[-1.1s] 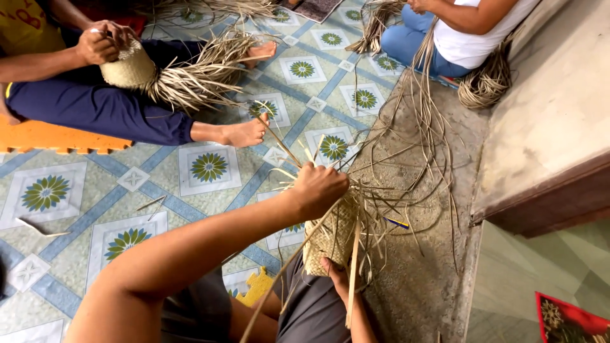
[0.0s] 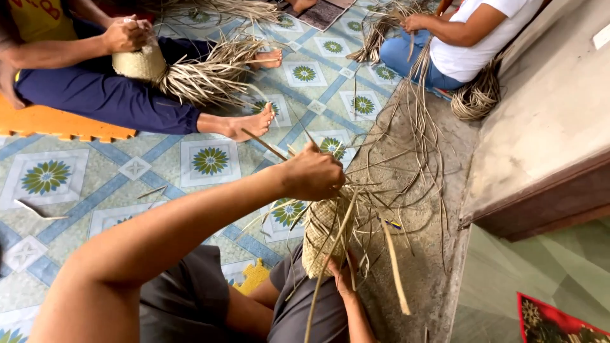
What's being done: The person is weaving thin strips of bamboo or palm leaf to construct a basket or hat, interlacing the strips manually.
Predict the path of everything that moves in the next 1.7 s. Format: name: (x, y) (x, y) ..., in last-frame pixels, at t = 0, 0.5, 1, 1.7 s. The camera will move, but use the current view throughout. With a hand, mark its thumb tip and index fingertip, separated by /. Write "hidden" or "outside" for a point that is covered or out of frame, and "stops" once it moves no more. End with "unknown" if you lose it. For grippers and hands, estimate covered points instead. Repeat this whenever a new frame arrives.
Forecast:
left hand: (338, 190)/(322, 191) (327, 189)/(323, 194) (334, 163)/(333, 154) (340, 204)/(330, 194)
right hand: (327, 257)/(333, 246) (325, 259)/(331, 246) (324, 260)/(329, 244) (314, 274)/(333, 250)

